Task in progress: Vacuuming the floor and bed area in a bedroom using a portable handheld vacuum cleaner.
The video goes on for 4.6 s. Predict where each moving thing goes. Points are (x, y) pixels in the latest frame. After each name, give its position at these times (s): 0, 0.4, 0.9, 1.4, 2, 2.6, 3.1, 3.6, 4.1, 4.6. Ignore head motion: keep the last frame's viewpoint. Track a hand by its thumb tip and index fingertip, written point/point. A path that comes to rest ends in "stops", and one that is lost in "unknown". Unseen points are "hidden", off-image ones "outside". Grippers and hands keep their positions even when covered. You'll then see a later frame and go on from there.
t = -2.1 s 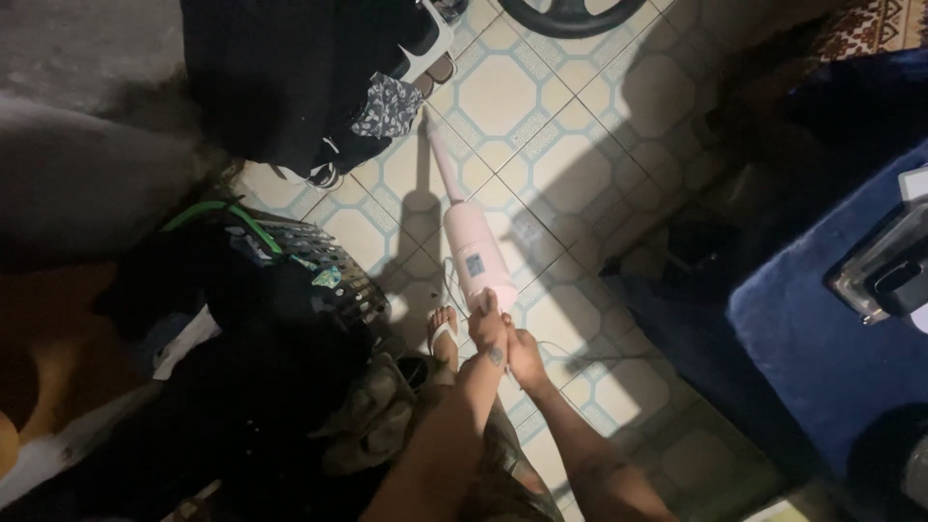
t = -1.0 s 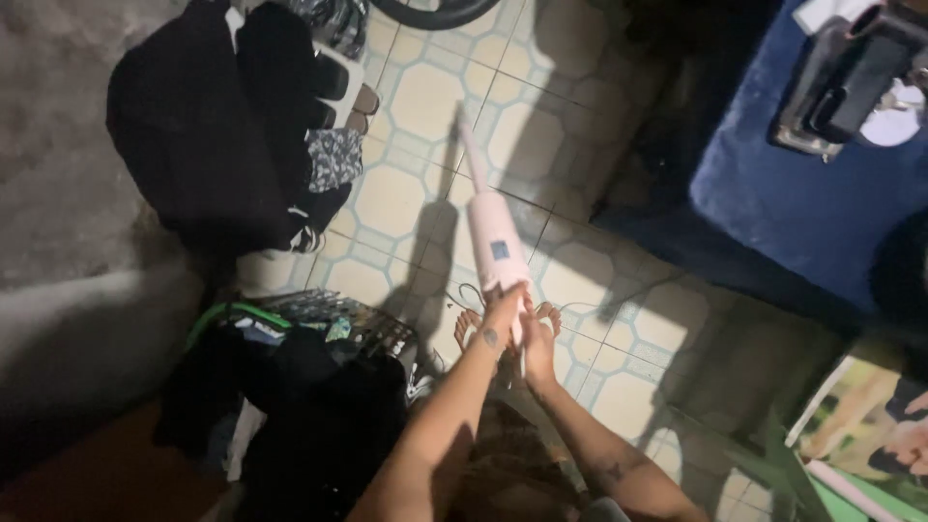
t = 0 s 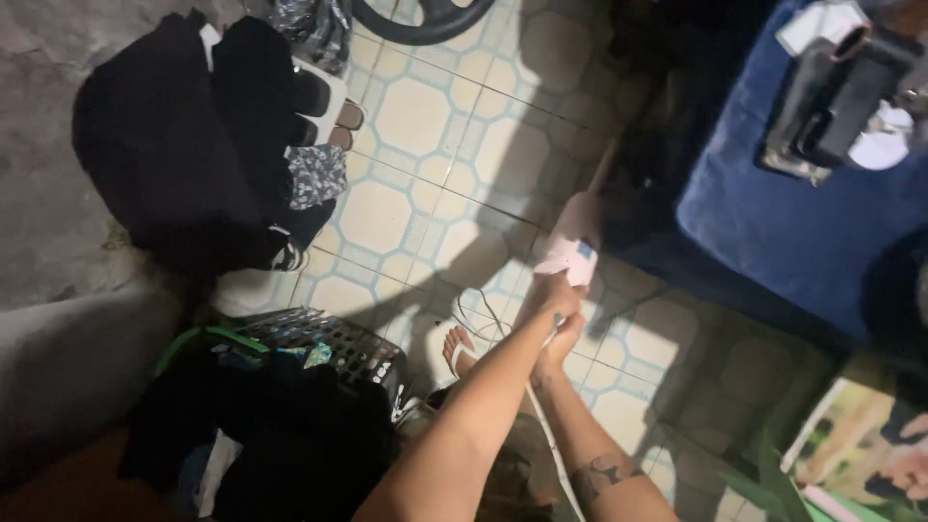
pink corded handheld vacuum cleaner: (574, 235) (577, 216) (565, 225) (523, 222) (581, 96) outside outside outside outside outside
left hand: (585, 284)/(569, 275) (586, 287)/(569, 274) (571, 277)/(556, 271) (540, 297)/(522, 295) (611, 222)/(595, 229) (675, 69)/(643, 94) outside outside outside outside
right hand: (574, 309)/(555, 289) (574, 287)/(555, 281) (564, 293)/(533, 288) (545, 326)/(521, 314) (590, 256)/(557, 247) (634, 129)/(596, 117) outside outside outside outside

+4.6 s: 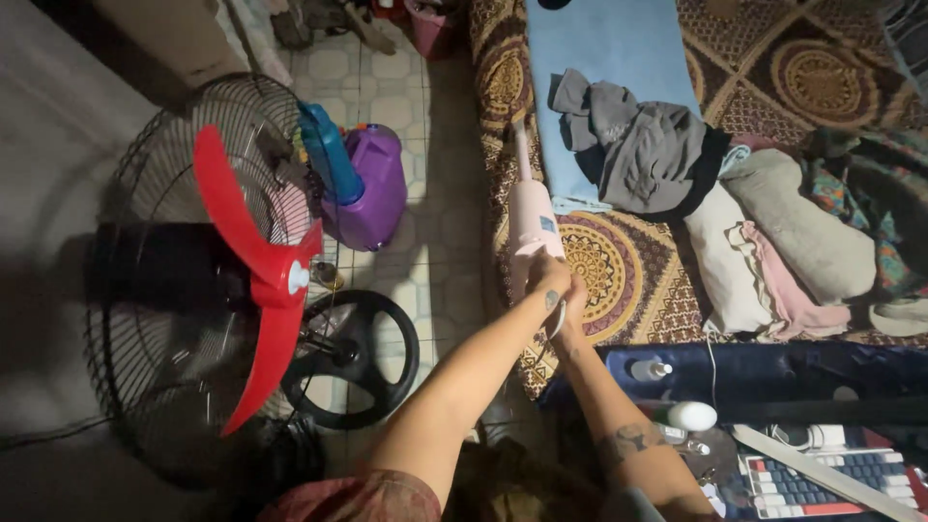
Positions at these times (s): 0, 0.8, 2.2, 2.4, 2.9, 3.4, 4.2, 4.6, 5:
pink corded handheld vacuum cleaner: (532, 216) (524, 142) (516, 33) (520, 28) outside outside (549, 28) (561, 49) (564, 35)
left hand: (564, 267)/(551, 269) (554, 182)/(544, 183) (538, 78)/(532, 100) (539, 75)/(532, 99) (533, 26)/(523, 44) outside/(527, 21) (555, 55)/(546, 69) (563, 91)/(554, 100) (558, 60)/(549, 76)
right hand: (573, 271)/(547, 261) (562, 191)/(549, 192) (542, 57)/(528, 57) (543, 52)/(529, 52) (533, 29)/(520, 30) (545, 30)/(533, 32) (530, 103)/(532, 104) (552, 108)/(544, 103) (541, 104)/(532, 104)

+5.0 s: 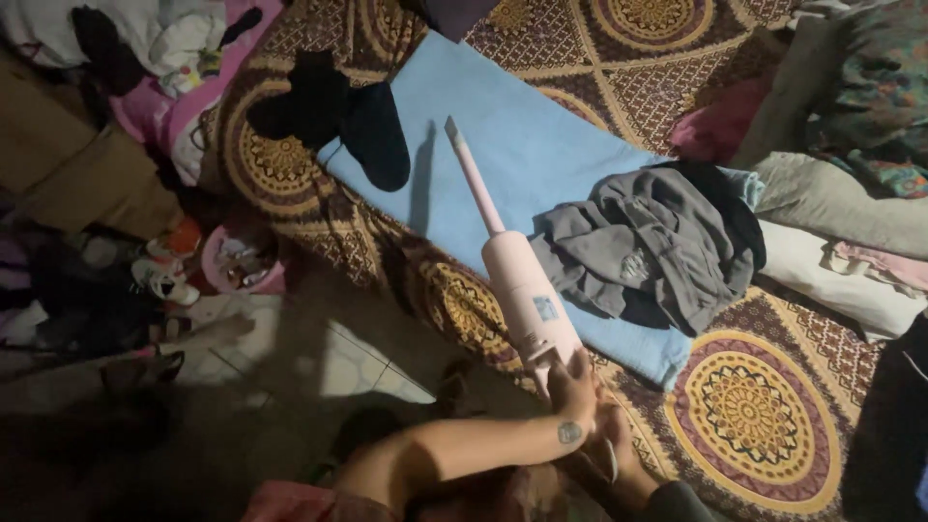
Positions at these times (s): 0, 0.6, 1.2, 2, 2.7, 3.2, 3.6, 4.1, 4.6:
pink corded handheld vacuum cleaner: (523, 286) (479, 185) (490, 176) (655, 311) (622, 195) (680, 155) (741, 114) (751, 108) (768, 168)
left hand: (584, 348)/(589, 367) (521, 227)/(523, 244) (524, 210)/(532, 229) (701, 374)/(710, 395) (638, 248)/(631, 270) (681, 204)/(667, 222) (744, 163)/(734, 173) (732, 168)/(723, 167) (758, 245)/(744, 249)
right hand: (614, 400)/(584, 389) (522, 269)/(520, 254) (539, 257)/(538, 244) (717, 431)/(704, 406) (636, 276)/(622, 263) (682, 214)/(665, 206) (752, 161)/(729, 153) (765, 148)/(739, 143) (753, 359)/(742, 362)

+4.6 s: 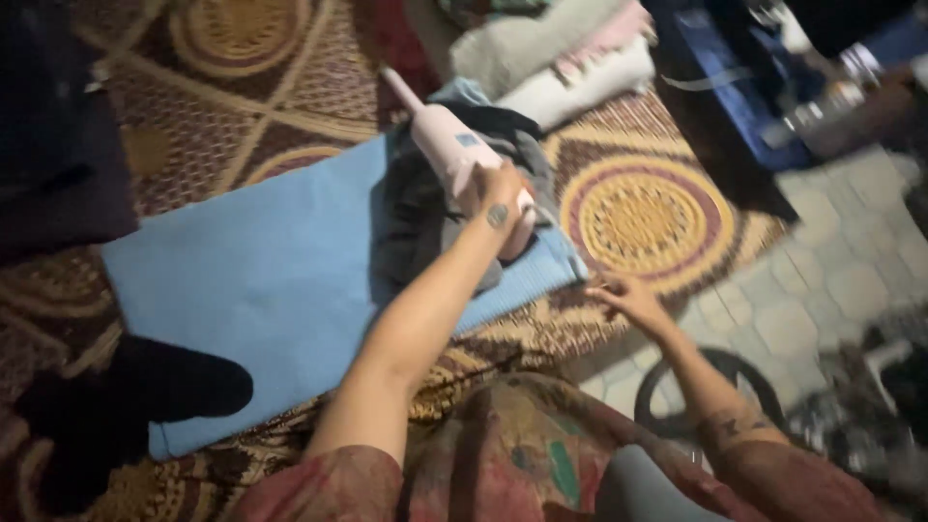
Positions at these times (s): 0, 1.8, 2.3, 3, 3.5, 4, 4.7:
pink corded handheld vacuum cleaner: (450, 142) (517, 154) (508, 163) (493, 174) (410, 161) (410, 184) (327, 188)
left hand: (507, 198)/(504, 207) (588, 153)/(591, 163) (563, 175)/(555, 181) (458, 130)/(499, 139) (386, 127)/(397, 118) (428, 218)/(430, 225) (367, 211)/(370, 219)
right hand: (590, 291)/(588, 291) outside outside outside (562, 240)/(497, 217) (439, 247)/(440, 249) (334, 270)/(345, 265)

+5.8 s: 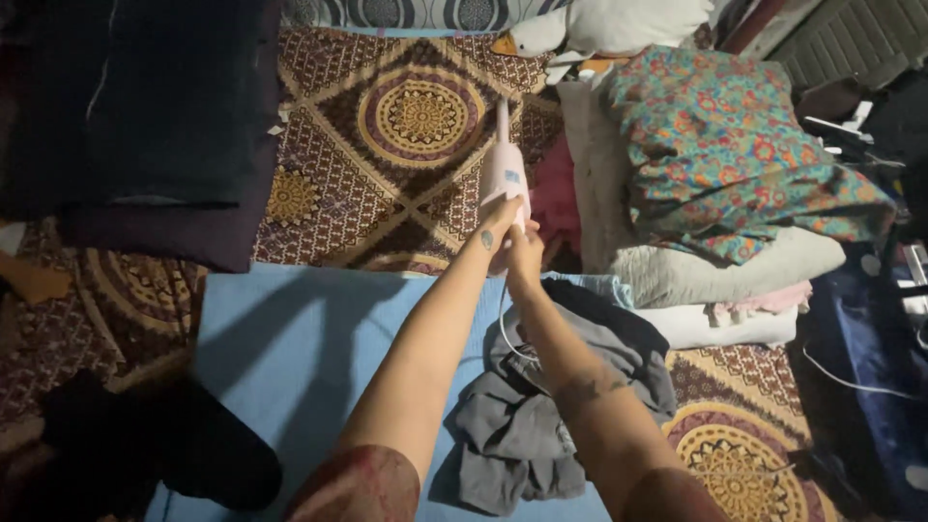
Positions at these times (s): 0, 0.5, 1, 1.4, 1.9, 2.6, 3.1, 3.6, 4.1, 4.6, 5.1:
pink corded handheld vacuum cleaner: (505, 174) (517, 178) (516, 278) (505, 196) (494, 155) (501, 285) (513, 357) (536, 398) (536, 363) (497, 285) (452, 188)
left hand: (521, 198)/(525, 208) (531, 215)/(535, 225) (555, 326)/(551, 321) (549, 242)/(541, 247) (525, 195)/(516, 199) (538, 316)/(540, 331) (555, 390)/(559, 403) (572, 429)/(575, 434) (568, 382)/(571, 387) (535, 311)/(537, 317) (494, 231)/(491, 239)
right hand: (514, 228)/(507, 228) (533, 231)/(523, 233) (552, 352)/(546, 338) (534, 245)/(522, 251) (509, 201)/(502, 207) (525, 358)/(518, 355) (541, 457)/(540, 452) (568, 517)/(561, 497) (572, 470)/(565, 450) (523, 361)/(510, 358) (454, 250)/(454, 239)

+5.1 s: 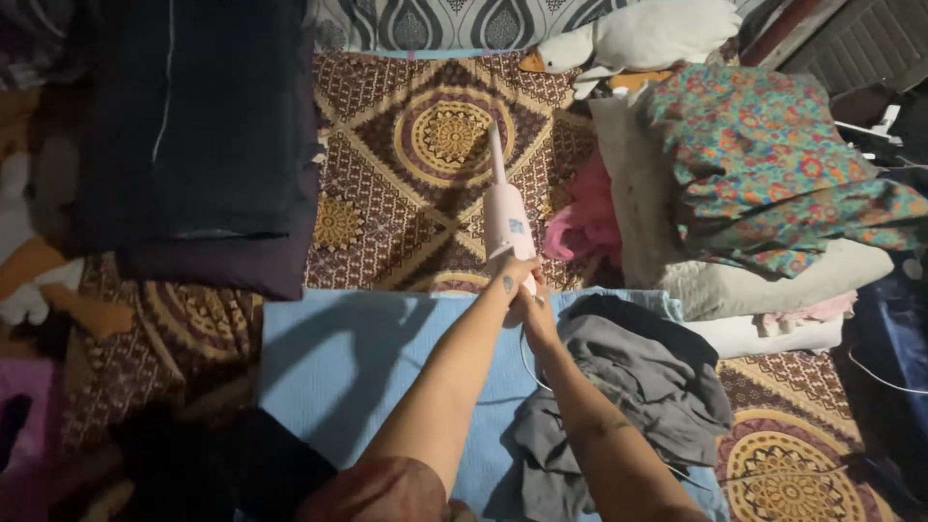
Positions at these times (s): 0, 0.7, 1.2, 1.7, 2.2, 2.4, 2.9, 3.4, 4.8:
pink corded handheld vacuum cleaner: (508, 220) (506, 258) (516, 305) (488, 207) (496, 194) (499, 218) (518, 305) (532, 361) (460, 186)
left hand: (543, 257)/(541, 264) (535, 285)/(540, 295) (546, 335)/(551, 353) (526, 228)/(529, 234) (526, 232)/(529, 233) (531, 248)/(537, 254) (551, 323)/(557, 331) (575, 379)/(584, 394) (495, 215)/(496, 230)
right hand: (521, 284)/(518, 272) (528, 326)/(519, 322) (548, 394)/(539, 383) (514, 261)/(508, 257) (510, 247)/(506, 245) (519, 273)/(516, 272) (553, 374)/(546, 376) (584, 437)/(576, 433) (477, 244)/(477, 232)

